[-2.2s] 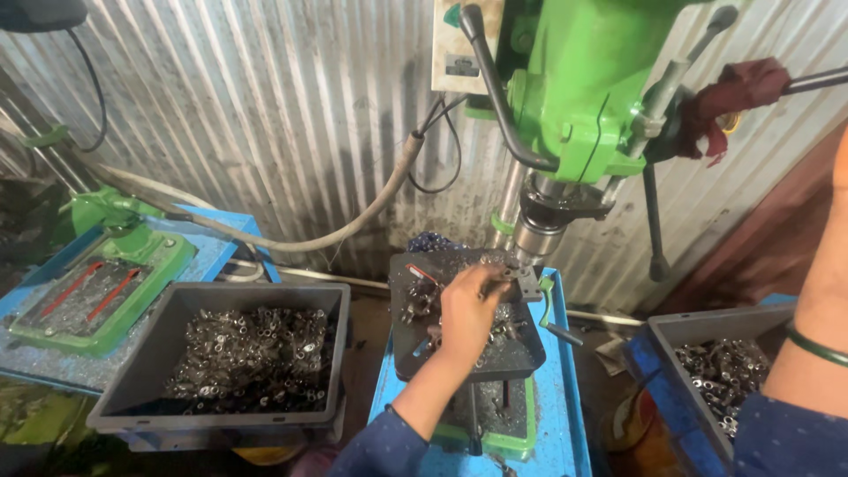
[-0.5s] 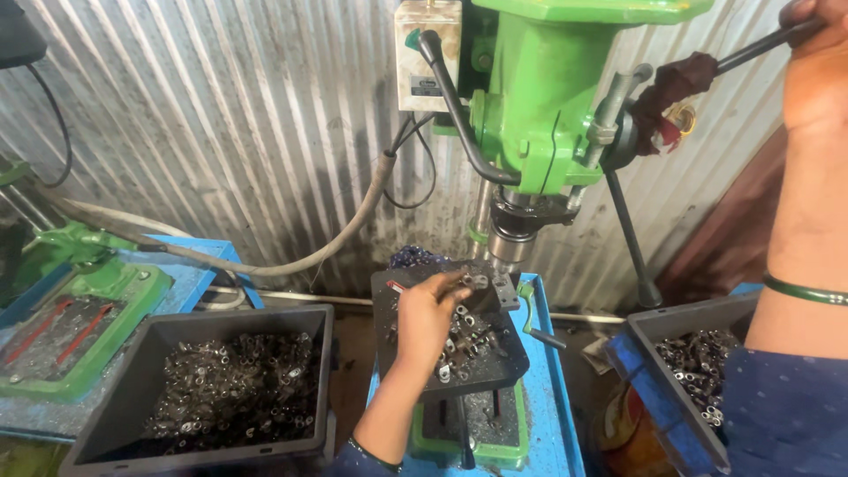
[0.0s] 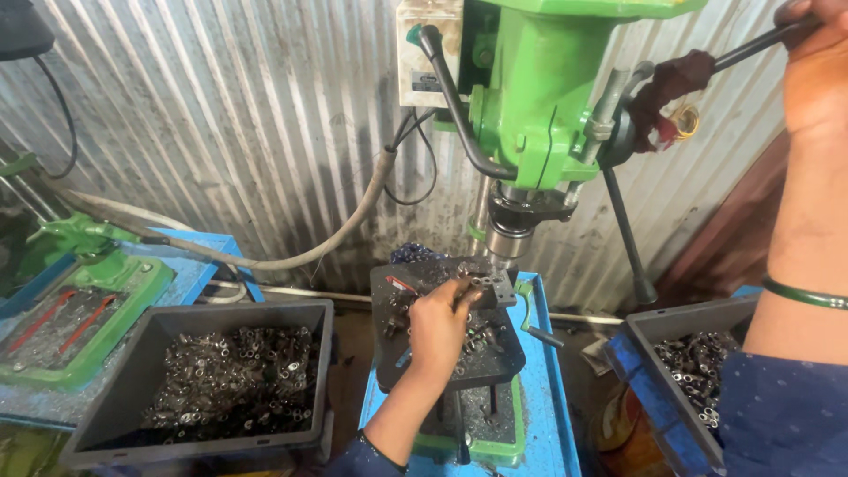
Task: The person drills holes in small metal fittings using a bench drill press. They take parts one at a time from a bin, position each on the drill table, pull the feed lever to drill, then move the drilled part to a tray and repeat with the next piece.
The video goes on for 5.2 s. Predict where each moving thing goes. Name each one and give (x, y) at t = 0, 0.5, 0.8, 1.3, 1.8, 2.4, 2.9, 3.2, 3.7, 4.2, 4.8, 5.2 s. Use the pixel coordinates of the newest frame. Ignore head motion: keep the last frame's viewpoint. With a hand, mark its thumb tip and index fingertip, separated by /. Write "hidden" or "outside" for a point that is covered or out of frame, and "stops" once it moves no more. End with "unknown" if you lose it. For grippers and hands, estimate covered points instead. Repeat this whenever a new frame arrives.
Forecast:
drill press feed lever with red rag: hidden (720, 81) (702, 215) (665, 214) (725, 96) (728, 73) (724, 73) (721, 75) (684, 178) (658, 219) (713, 64) (712, 64)
small metal fitting: (478, 284) (483, 286) (488, 293) (485, 260) (473, 269) hidden hidden hidden hidden hidden hidden hidden
small metal fitting: hidden hidden hidden hidden hidden hidden (450, 271) (479, 260) (470, 263) (479, 265) (476, 263) (475, 270)
left hand: (476, 290)/(467, 278) (480, 305)/(477, 284) (502, 343)/(476, 287) (497, 316)/(473, 254) (474, 274)/(464, 260) (413, 285)/(412, 257) (451, 269)/(444, 258) (473, 260)/(469, 252) (464, 276)/(455, 262) (471, 274)/(450, 249) (466, 257)/(462, 266) (469, 280)/(461, 267)

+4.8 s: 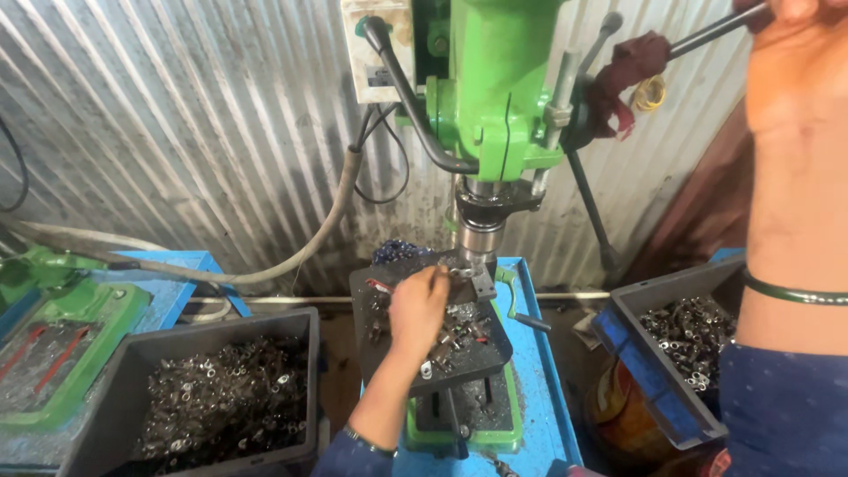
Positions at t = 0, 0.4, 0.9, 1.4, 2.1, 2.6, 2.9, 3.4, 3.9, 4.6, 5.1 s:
drill press feed lever with red rag: (668, 52) (666, 52) (668, 50) (622, 205) (659, 148) (673, 84) (674, 85) (675, 84) (677, 85) (625, 209) (673, 91)
small metal fitting: hidden hidden hidden hidden hidden hidden (418, 282) (461, 273) (461, 275) (458, 273) (455, 270)
left hand: (444, 267)/(441, 275) (449, 290)/(439, 278) (454, 289)/(450, 277) (456, 286)/(437, 264) (457, 288)/(440, 276) (431, 297)/(415, 285) (421, 288)/(416, 277) (456, 279)/(447, 266) (460, 285)/(450, 271) (475, 324)/(442, 270) (445, 265)/(443, 278)
right hand: (812, 14)/(777, 62) (800, 7)/(767, 54) (790, 10)/(762, 58) (724, 303)/(686, 322) (808, 164)/(758, 163) (804, 54)/(763, 71) (805, 66)/(763, 84) (794, 67)/(759, 91) (791, 75)/(755, 103) (707, 312)/(676, 316) (822, 94)/(784, 117)

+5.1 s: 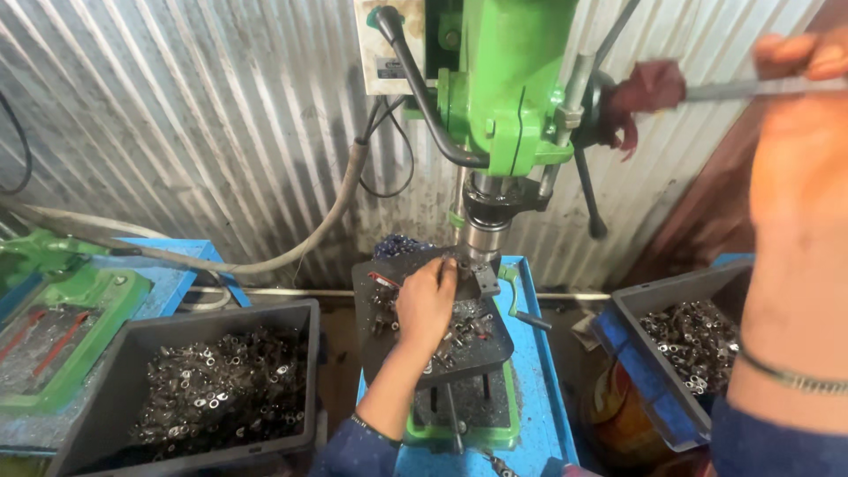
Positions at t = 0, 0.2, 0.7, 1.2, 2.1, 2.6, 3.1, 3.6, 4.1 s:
drill press feed lever with red rag: (685, 93) (683, 69) (685, 70) (683, 70) (644, 191) (631, 211) (669, 155) (684, 106) (680, 112)
left hand: (448, 259)/(446, 272) (434, 263)/(431, 272) (451, 293)/(445, 279) (446, 295)/(446, 280) (466, 309)/(448, 262) (428, 279)/(429, 256) (449, 282)/(440, 270) (434, 319)/(416, 309) (462, 298)/(449, 282)
right hand: (836, 100)/(796, 123) (830, 60)/(793, 88) (822, 65)/(785, 95) (824, 67)/(788, 99) (765, 303)/(718, 316) (708, 318)/(679, 328) (801, 234)/(760, 244) (779, 108)/(748, 134) (796, 117)/(760, 141)

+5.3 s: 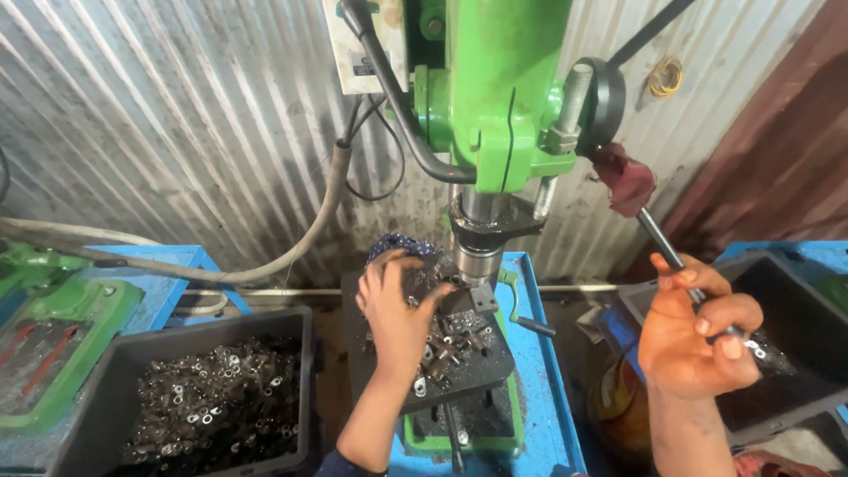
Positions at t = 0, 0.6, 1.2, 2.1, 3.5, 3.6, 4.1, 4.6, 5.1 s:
drill press feed lever with red rag: (641, 212) (705, 107) (710, 35) (712, 60) (709, 64) (708, 60) (704, 77) stops
small metal fitting: (456, 281) (452, 279) (455, 287) (461, 282) (427, 277) (342, 263) hidden hidden hidden
left hand: (450, 287)/(417, 267) (432, 272)/(429, 280) (447, 297)/(441, 283) (455, 295)/(451, 276) (408, 282)/(412, 271) (329, 276)/(307, 250) (454, 315)/(443, 302) (450, 299)/(446, 274) (457, 297)/(444, 284)
right hand: (728, 337)/(696, 329) outside/(825, 143) outside/(835, 25) outside/(806, 84) outside/(825, 112) outside/(817, 100) outside/(817, 135) outside/(812, 136) (836, 110)/(801, 140)

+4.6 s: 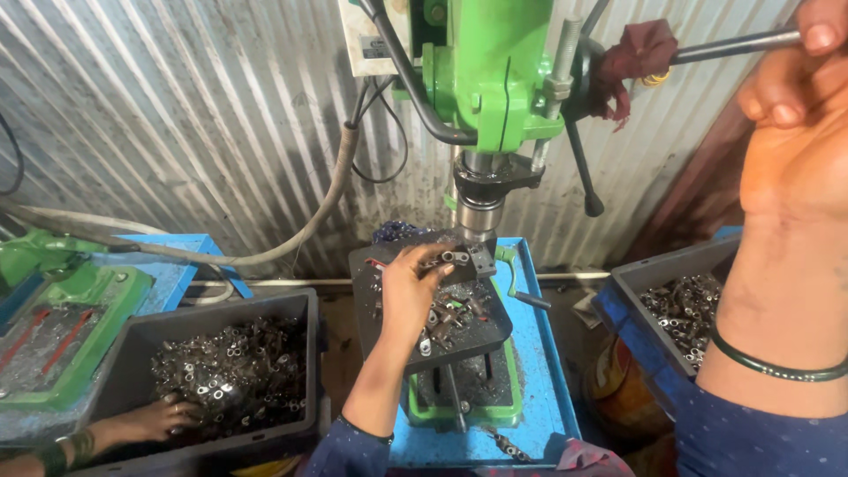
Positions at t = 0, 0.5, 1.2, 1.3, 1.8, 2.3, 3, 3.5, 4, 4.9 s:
drill press feed lever with red rag: (674, 56) (676, 54) (674, 86) (659, 136) (626, 181) (668, 101) (678, 8) (679, 27) (633, 179) (676, 36)
left hand: (450, 270)/(447, 247) (457, 268)/(445, 256) (452, 264)/(448, 240) (462, 283)/(445, 243) (459, 293)/(444, 247) (431, 262)/(417, 251) (450, 271)/(441, 257) (454, 268)/(452, 250) (464, 283)/(440, 245) (333, 261)/(310, 243)
right hand: (793, 77)/(764, 103) (780, 78)/(755, 107) (789, 143)/(756, 167) (777, 235)/(741, 249) (700, 293)/(680, 294) (816, 160)/(774, 154) outside/(739, 11) (744, 26)/(717, 45) (715, 289)/(689, 289) (787, 6)/(742, 26)

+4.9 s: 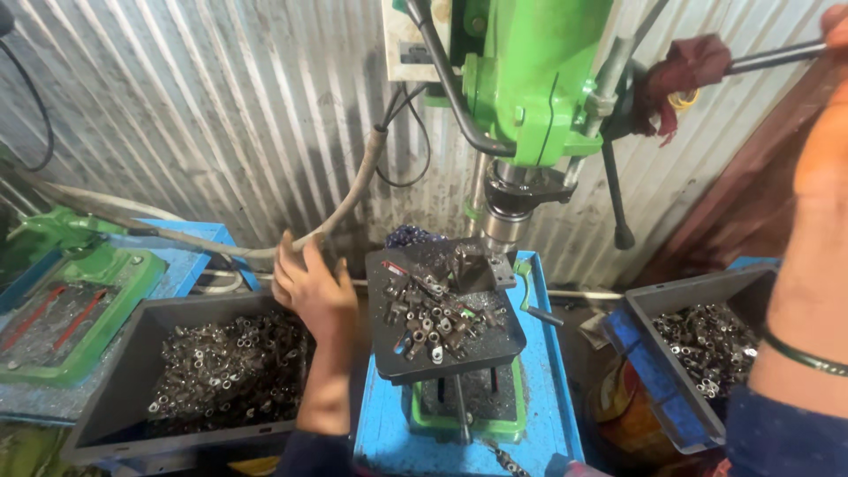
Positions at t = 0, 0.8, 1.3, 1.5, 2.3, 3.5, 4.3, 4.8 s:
drill press feed lever with red rag: (729, 65) (728, 68) (692, 163) (657, 195) (729, 67) (732, 46) (659, 199) (732, 70)
left hand: (350, 260)/(330, 240) (464, 268)/(455, 253) (484, 270)/(465, 258) (478, 267)/(451, 241) (458, 246)/(451, 262) (473, 273)/(468, 257) (488, 320)/(465, 252) (428, 267)/(439, 250)
right hand: outside/(798, 59) (842, 62)/(797, 76) (843, 276)/(785, 263) (735, 313)/(714, 306) (847, 87)/(813, 83) (809, 47)/(790, 53) (717, 315)/(710, 308) outside/(823, 101)

